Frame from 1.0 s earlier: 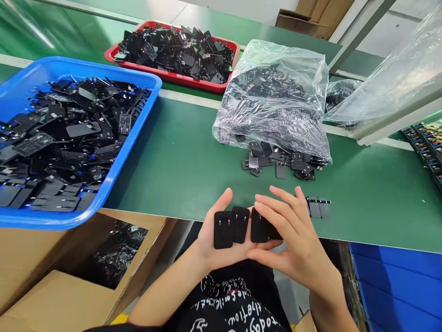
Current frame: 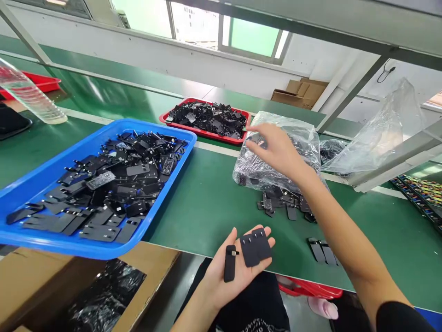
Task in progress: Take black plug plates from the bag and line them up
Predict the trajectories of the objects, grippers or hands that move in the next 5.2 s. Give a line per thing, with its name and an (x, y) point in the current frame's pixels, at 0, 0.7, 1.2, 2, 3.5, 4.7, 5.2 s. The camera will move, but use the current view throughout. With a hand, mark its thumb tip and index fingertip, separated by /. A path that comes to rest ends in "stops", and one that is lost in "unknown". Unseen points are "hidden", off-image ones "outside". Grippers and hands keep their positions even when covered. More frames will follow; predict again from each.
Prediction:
first handful of black plug plates: (249, 252) (273, 259) (278, 257) (267, 249) (228, 195) (174, 170) hidden
left hand: (238, 228)/(261, 225) (255, 224)/(296, 237) (260, 223)/(299, 235) (257, 216)/(293, 224) (216, 174)/(248, 175) (174, 161)/(183, 152) (226, 210)/(229, 198)
right hand: (247, 141)/(244, 129) (287, 280)/(293, 236) (285, 272)/(292, 236) (317, 278)/(325, 230) (284, 274)/(277, 247) (280, 269)/(273, 253) (315, 250)/(318, 222)

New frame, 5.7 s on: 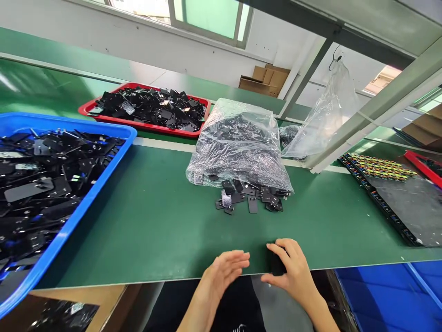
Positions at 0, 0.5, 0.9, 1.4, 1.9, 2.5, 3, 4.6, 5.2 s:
set of three black plug plates: (276, 261) (226, 253) (212, 235) (225, 237) (226, 246) (214, 232) (201, 225) hidden hidden
left hand: (222, 257)/(244, 255) (214, 230)/(242, 232) (196, 207)/(236, 213) (214, 215)/(244, 218) (216, 222)/(237, 231) (199, 205)/(236, 211) (192, 204)/(222, 205) (149, 221)/(154, 205) (147, 219)/(151, 202)
right hand: (263, 281)/(269, 249) (260, 327)/(244, 280) (265, 242)/(260, 228) (260, 266)/(266, 231) (231, 272)/(234, 226) (289, 249)/(279, 231) (294, 253)/(277, 236) (249, 230)/(246, 222) (247, 231)/(246, 214)

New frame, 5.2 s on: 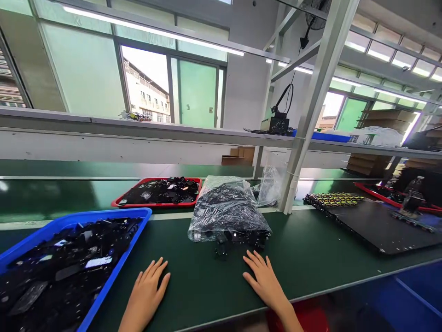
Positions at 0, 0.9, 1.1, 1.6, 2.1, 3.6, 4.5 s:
row of black plug plates: hidden (223, 275) (220, 274) (201, 280) (209, 285) (197, 292) (215, 283)
small bunch of black plug plates: hidden (242, 270) (238, 267) (217, 271) (241, 283) (209, 288) hidden
left hand: (167, 274)/(167, 264) (210, 297)/(218, 277) (221, 276)/(221, 264) (201, 280)/(207, 267) (211, 293)/(210, 267) (200, 304)/(200, 278) (220, 294)/(217, 267)
right hand: (245, 272)/(242, 258) (241, 286)/(236, 272) (236, 274)/(235, 265) (221, 265)/(223, 278) (243, 293)/(238, 282) (209, 303)/(209, 285) (257, 276)/(252, 271)

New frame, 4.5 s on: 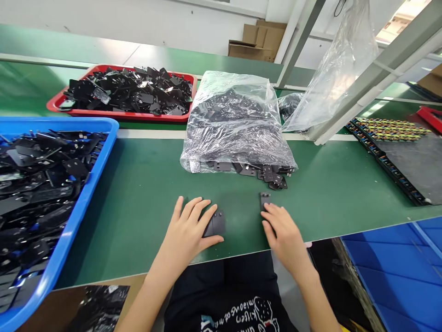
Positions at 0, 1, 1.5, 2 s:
row of black plug plates: (213, 223) (198, 224) (178, 233) (179, 232)
black plug plate: hidden (280, 180) (233, 214) (231, 218)
left hand: (220, 234)/(214, 209) (215, 229)/(210, 209) (224, 232)/(227, 213) (235, 241)/(235, 222)
right hand: (267, 223)/(260, 215) (279, 180)/(277, 178) (248, 221)/(236, 224) (261, 192)/(256, 189)

